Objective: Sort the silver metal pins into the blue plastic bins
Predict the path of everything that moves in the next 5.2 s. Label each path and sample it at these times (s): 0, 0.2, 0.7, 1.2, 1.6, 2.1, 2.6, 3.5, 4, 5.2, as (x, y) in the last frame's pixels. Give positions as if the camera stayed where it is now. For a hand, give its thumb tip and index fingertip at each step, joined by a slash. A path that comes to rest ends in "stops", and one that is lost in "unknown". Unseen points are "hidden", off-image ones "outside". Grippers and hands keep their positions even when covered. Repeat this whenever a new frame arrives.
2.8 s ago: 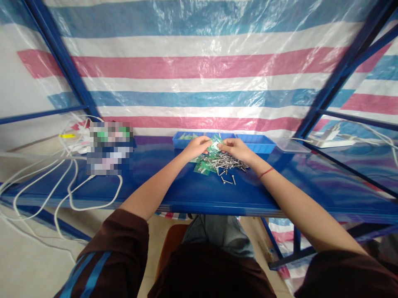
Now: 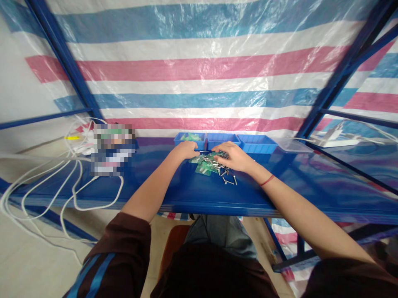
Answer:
small green plastic packet: (196, 160) (196, 160) (203, 145) (222, 145) (220, 141) (179, 124) (188, 136) hidden hidden hidden
small green plastic packet: hidden hidden hidden (211, 165) (211, 165) (211, 165) (214, 164) (214, 153) (212, 138) (189, 128)
left hand: (200, 152)/(199, 151) (196, 160)/(197, 160) (200, 142)/(201, 141) (217, 145)/(222, 146) (218, 134)/(220, 143) (180, 126)/(173, 121) (188, 136)/(190, 134) (214, 136)/(216, 143) (218, 141)/(216, 137) (189, 129)/(184, 123)
right hand: (214, 157)/(211, 153) (216, 157)/(212, 154) (214, 151)/(215, 157) (222, 138)/(225, 145) (226, 142)/(218, 138) (226, 143)/(223, 132) (207, 171)/(202, 162) (221, 146)/(220, 150) (231, 131)/(226, 143) (217, 152)/(212, 150)

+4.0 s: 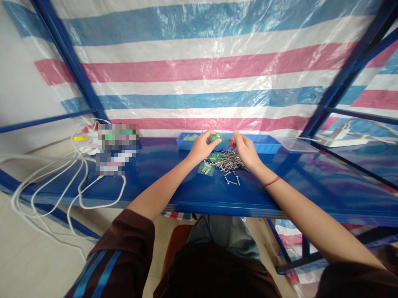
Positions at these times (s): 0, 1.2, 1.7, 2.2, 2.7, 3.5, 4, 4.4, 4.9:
small green plastic packet: (215, 138) (191, 128) (191, 137) hidden hidden hidden hidden hidden hidden
small green plastic packet: (206, 169) (206, 169) (207, 169) (211, 162) (223, 142) (218, 141) (187, 128) (188, 135) hidden
left hand: (221, 140)/(218, 137) (191, 129)/(186, 124) (194, 135)/(194, 133) (201, 134)/(198, 128) (221, 141)/(221, 140) (216, 130)/(220, 144) (185, 127)/(182, 124) (191, 134)/(188, 133) (201, 138)/(201, 134)
right hand: (234, 131)/(228, 143) (219, 152)/(214, 150) (205, 176)/(202, 169) (210, 160)/(209, 164) (228, 134)/(227, 142) (226, 144)/(221, 144) (225, 146)/(220, 136) (216, 159)/(212, 148) (211, 164)/(211, 158)

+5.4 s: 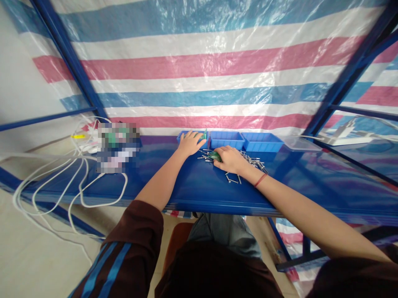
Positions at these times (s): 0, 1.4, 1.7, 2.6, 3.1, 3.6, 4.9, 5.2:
small green plastic packet: (216, 156) (224, 136) (226, 137) (224, 135) (218, 136) (184, 120) hidden hidden
small green plastic packet: hidden (218, 156) (218, 156) (218, 156) (218, 156) (218, 157) (222, 143) (219, 133)
left hand: (205, 141)/(203, 135) (221, 140)/(219, 144) (220, 132)/(223, 136) (220, 142)/(228, 140) (217, 129)/(222, 139) (183, 118)/(184, 116) (224, 141)/(225, 139) (221, 138)/(221, 136)
right hand: (215, 160)/(215, 153) (223, 142)/(224, 136) (229, 139)/(228, 140) (230, 135)/(226, 136) (226, 141)/(221, 139) (217, 155)/(215, 154) (227, 137)/(226, 141) (234, 129)/(223, 141)

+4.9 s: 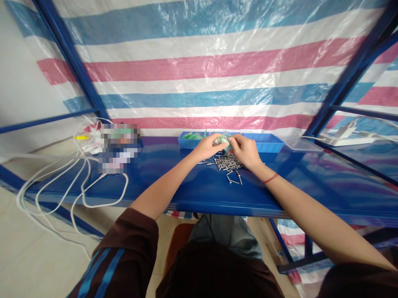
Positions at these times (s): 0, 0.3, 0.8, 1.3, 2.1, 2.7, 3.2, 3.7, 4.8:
pile of silver metal pins: (229, 163) (229, 163) (229, 163) (229, 163) (229, 163) (229, 163) (229, 163) (229, 163) (240, 164)
small green plastic packet: (223, 143) (220, 134) (226, 135) (203, 125) hidden hidden hidden hidden hidden
left hand: (225, 142)/(225, 140) (222, 139)/(221, 137) (219, 132)/(222, 139) (203, 124)/(203, 121) (210, 135)/(209, 136) (220, 145)/(217, 134) (211, 136)/(204, 131) (218, 139)/(214, 127) (243, 172)/(237, 153)
right hand: (228, 138)/(226, 142) (235, 130)/(224, 142) (234, 138)/(227, 136) (230, 142)/(226, 129) (225, 148)/(221, 134) (224, 150)/(219, 138) (224, 150)/(220, 142) (231, 154)/(230, 147) (234, 150)/(231, 152)

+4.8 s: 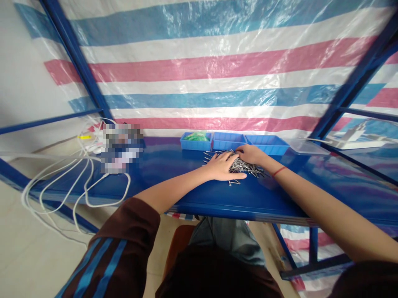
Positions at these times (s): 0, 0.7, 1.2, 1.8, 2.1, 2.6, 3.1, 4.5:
small green plastic packet: hidden hidden hidden (238, 149) (234, 145) (232, 141) (229, 139) (184, 123)
left hand: (245, 175)/(239, 155) (244, 173)/(239, 157) (244, 172)/(238, 158) (245, 171)/(238, 157) (238, 153)/(231, 143) (232, 143)/(228, 142) (228, 139)/(226, 143) (183, 127)/(181, 121)
right hand: (237, 152)/(234, 154) (236, 156)/(235, 153) (238, 157)/(236, 158) (245, 147)/(237, 140) (242, 143)/(238, 131) (231, 148)/(236, 146) (239, 138)/(236, 136) (240, 140)/(244, 133)

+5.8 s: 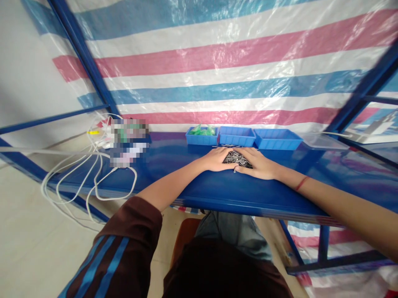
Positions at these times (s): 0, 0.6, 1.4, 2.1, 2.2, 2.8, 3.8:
pile of silver metal pins: (236, 158) (236, 157) (244, 160) (244, 160) (241, 160) (238, 156) (236, 154)
left hand: (238, 166)/(236, 151) (232, 155)/(235, 147) (233, 185)/(233, 154) (242, 175)/(241, 148) (241, 175)/(240, 151) (237, 159)/(239, 150) (236, 156)/(237, 148)
right hand: (235, 169)/(232, 149) (236, 151)/(236, 150) (273, 175)/(275, 154) (245, 174)/(244, 146) (243, 174)/(240, 145) (237, 159)/(234, 153) (237, 156)/(234, 153)

